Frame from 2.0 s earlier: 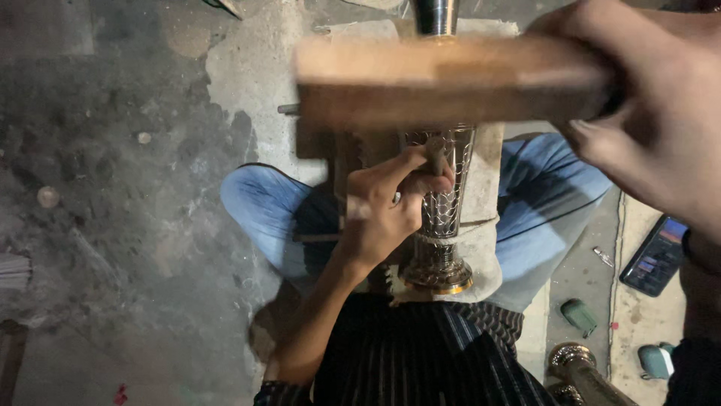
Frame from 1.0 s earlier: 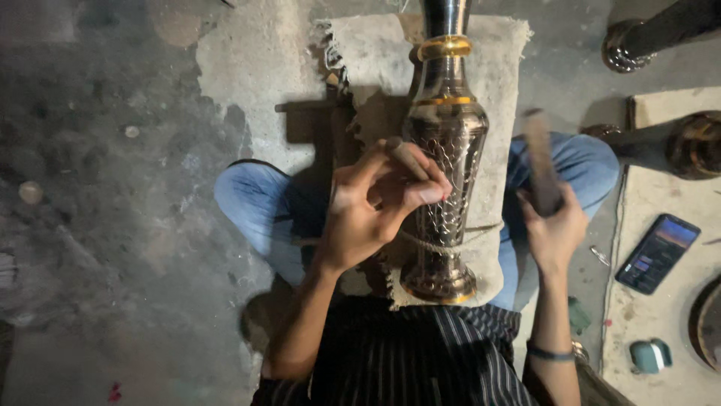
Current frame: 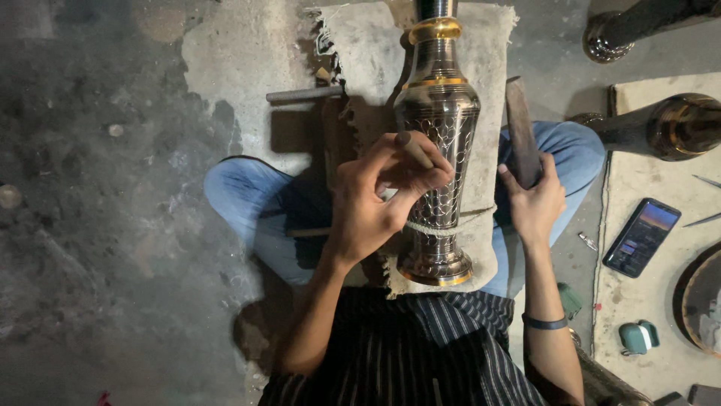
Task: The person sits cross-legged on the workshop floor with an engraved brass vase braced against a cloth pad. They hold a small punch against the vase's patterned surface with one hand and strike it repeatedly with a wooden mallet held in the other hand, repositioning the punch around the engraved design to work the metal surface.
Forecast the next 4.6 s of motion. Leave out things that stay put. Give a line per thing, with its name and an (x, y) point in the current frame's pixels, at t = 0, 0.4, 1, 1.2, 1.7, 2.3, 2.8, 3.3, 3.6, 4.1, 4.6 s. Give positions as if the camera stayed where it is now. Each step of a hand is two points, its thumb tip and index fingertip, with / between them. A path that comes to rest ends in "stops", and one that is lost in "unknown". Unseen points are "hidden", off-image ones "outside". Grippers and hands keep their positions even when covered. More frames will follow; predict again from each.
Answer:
wooden mallet: (522, 135) (510, 147) (544, 121) (572, 90) (581, 68) (575, 103) (666, 109) (571, 102) (555, 96) (572, 81) (498, 98)
small metal punch: (419, 155) (410, 151) (441, 153) (440, 149) (441, 146) (463, 159) (480, 167) (440, 154) (446, 154) stops
left hand: (441, 174)/(432, 161) (436, 170)/(426, 159) (446, 172)/(449, 150) (449, 167)/(448, 151) (437, 171)/(446, 145) (445, 176)/(470, 148) (451, 181)/(481, 159) (431, 165)/(444, 154) (434, 168)/(448, 157) (432, 167)/(451, 151) (435, 167)/(448, 159)
right hand: (492, 146)/(530, 132) (490, 152)/(521, 131) (499, 144)/(522, 140) (550, 129)/(578, 100) (571, 114)/(612, 70) (586, 144)/(602, 76) (592, 159)/(596, 123) (542, 144)/(587, 95) (589, 141)/(605, 88) (618, 127)/(607, 89) (599, 118)/(584, 82)

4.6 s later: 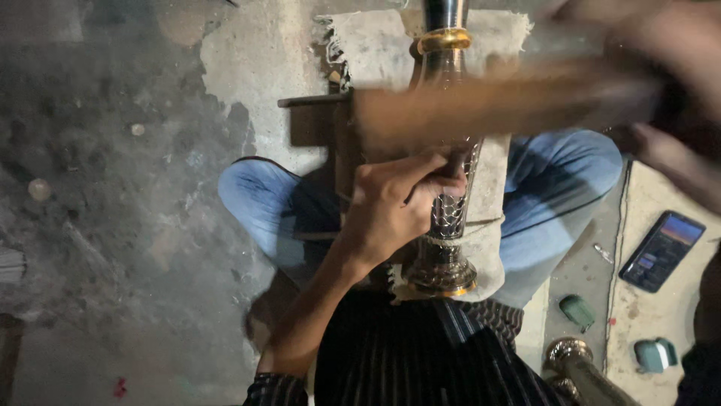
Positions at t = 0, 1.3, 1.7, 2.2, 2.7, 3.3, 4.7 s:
wooden mallet: (513, 104) (689, 127) (691, 99) (500, 136) (622, 103) (591, 165) (523, 231)
small metal punch: (455, 165) (494, 174) (473, 174) (394, 186) (324, 197) (353, 203) (385, 213)
left hand: (443, 175)/(456, 168) (472, 191)/(500, 165) (458, 189)/(480, 166) (431, 181)/(447, 179) (347, 195)/(336, 188) (376, 214)/(366, 203) (400, 224)/(394, 217)
right hand: (618, 128)/(603, 90) (623, 156)/(614, 109) (629, 149)/(617, 123) (568, 121)/(556, 102) (586, 130)/(647, 97) (561, 170)/(591, 170) (498, 250)/(518, 232)

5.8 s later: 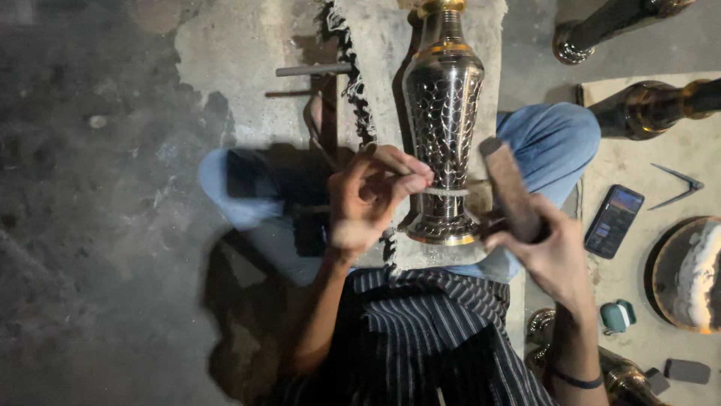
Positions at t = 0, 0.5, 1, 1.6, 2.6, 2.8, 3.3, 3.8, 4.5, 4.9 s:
wooden mallet: (511, 192) (566, 101) (588, 90) (613, 143) (531, 137) (597, 87) (461, 120) (609, 36) (592, 35) (632, 127)
small metal punch: (397, 165) (418, 162) (477, 182) (438, 160) (454, 184) (456, 178) (446, 175) (435, 171) (452, 170) (489, 195)
left hand: (419, 175)/(408, 167) (431, 169)/(432, 174) (444, 188)/(474, 164) (447, 177)/(453, 162) (433, 194)/(452, 192) (436, 182)/(454, 175) (428, 182)/(431, 177) (435, 175)/(442, 175) (437, 182)/(454, 162) (443, 197)/(479, 186)
right hand: (489, 235)/(512, 208) (520, 155)/(556, 122) (571, 128)/(600, 87) (577, 171)/(611, 137) (585, 127)/(568, 97) (585, 121)/(539, 76) (536, 87)/(466, 53) (591, 98)/(568, 74) (535, 109)/(501, 77) (610, 158)/(602, 124)

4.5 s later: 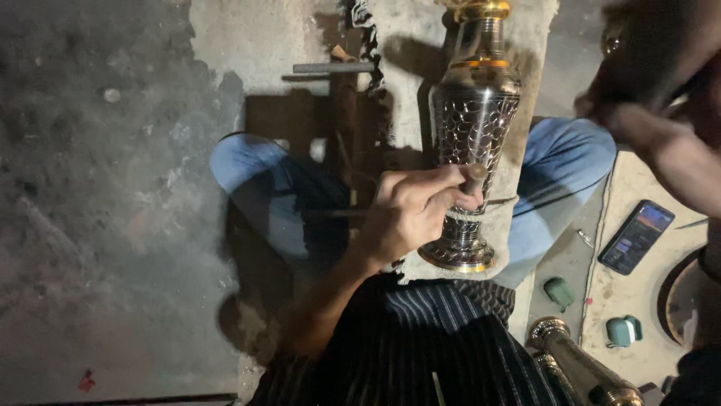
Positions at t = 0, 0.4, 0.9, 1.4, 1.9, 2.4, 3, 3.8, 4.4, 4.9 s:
wooden mallet: (653, 62) (677, 151) (557, 125) (677, 54) (594, 162) (532, 196) (457, 238) (463, 268) (563, 128) (706, 12)
small metal punch: (472, 180) (507, 208) (460, 177) (450, 181) (408, 168) (325, 194) (344, 225) (327, 146) (473, 72) (484, 77)
engraved brass vase: (474, 117) (474, 117) (474, 117) (474, 117) (474, 117) (459, 109) (460, 126) (471, 125) (476, 107) (476, 107)
left hand: (455, 191)/(475, 173) (459, 204)/(499, 199) (453, 185)/(464, 188) (441, 181)/(450, 192) (417, 172)/(428, 168) (346, 204)/(336, 192) (367, 234)/(359, 222) (355, 154)/(342, 144) (488, 105)/(487, 88) (476, 97)/(498, 59)
right hand: (572, 135)/(539, 98) (646, 180)/(644, 145) (628, 147)/(608, 94) (613, 137)/(582, 91) (625, 188)/(637, 114) (481, 221)/(498, 197) (462, 237)/(456, 207) (486, 267)/(460, 228) (518, 131)/(538, 120) (639, 60)/(673, 33)

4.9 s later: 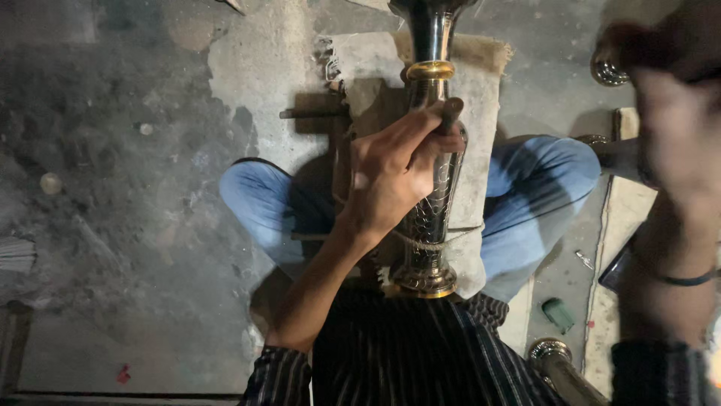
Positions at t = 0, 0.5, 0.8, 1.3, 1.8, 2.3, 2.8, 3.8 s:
wooden mallet: (670, 47) (606, 46) (680, 87) (670, 102) (612, 142) (565, 194) (582, 157) (494, 85)
small metal punch: (448, 117) (472, 112) (481, 114) (497, 122) (519, 149) (509, 175) (476, 119) (450, 135)
left hand: (445, 133)/(456, 103) (455, 124)/(472, 113) (464, 132)/(480, 117) (474, 142)/(493, 121) (464, 144)/(521, 131) (480, 155)/(525, 164) (464, 135)/(477, 119) (444, 151)/(454, 125)
right hand: (609, 92)/(642, 67) (616, 90)/(627, 69) (639, 91)/(647, 76) (623, 124)/(624, 81) (567, 151)/(634, 116) (538, 192)/(586, 167) (533, 159)/(558, 153) (560, 63)/outside

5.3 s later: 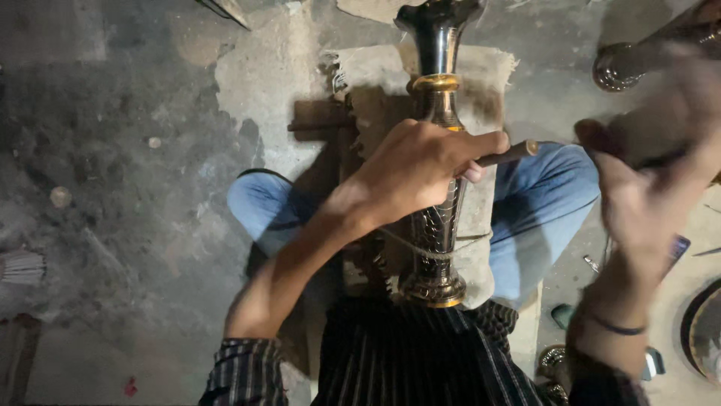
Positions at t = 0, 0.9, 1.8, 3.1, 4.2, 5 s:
wooden mallet: (653, 130) (625, 200) (550, 189) (641, 117) (471, 111) (552, 122)
small metal punch: (506, 155) (507, 189) (357, 101) (474, 133) (424, 157) (461, 152)
left hand: (472, 166)/(499, 149) (455, 168)/(515, 170) (381, 126)/(369, 108) (458, 149)/(478, 133) (434, 164)/(433, 153) (455, 170)/(472, 140)
right hand: (573, 139)/(643, 73) (556, 196)/(600, 181) (512, 171)/(529, 167) (592, 135)/(631, 107) (556, 90)/(482, 38) (617, 152)/(605, 63)

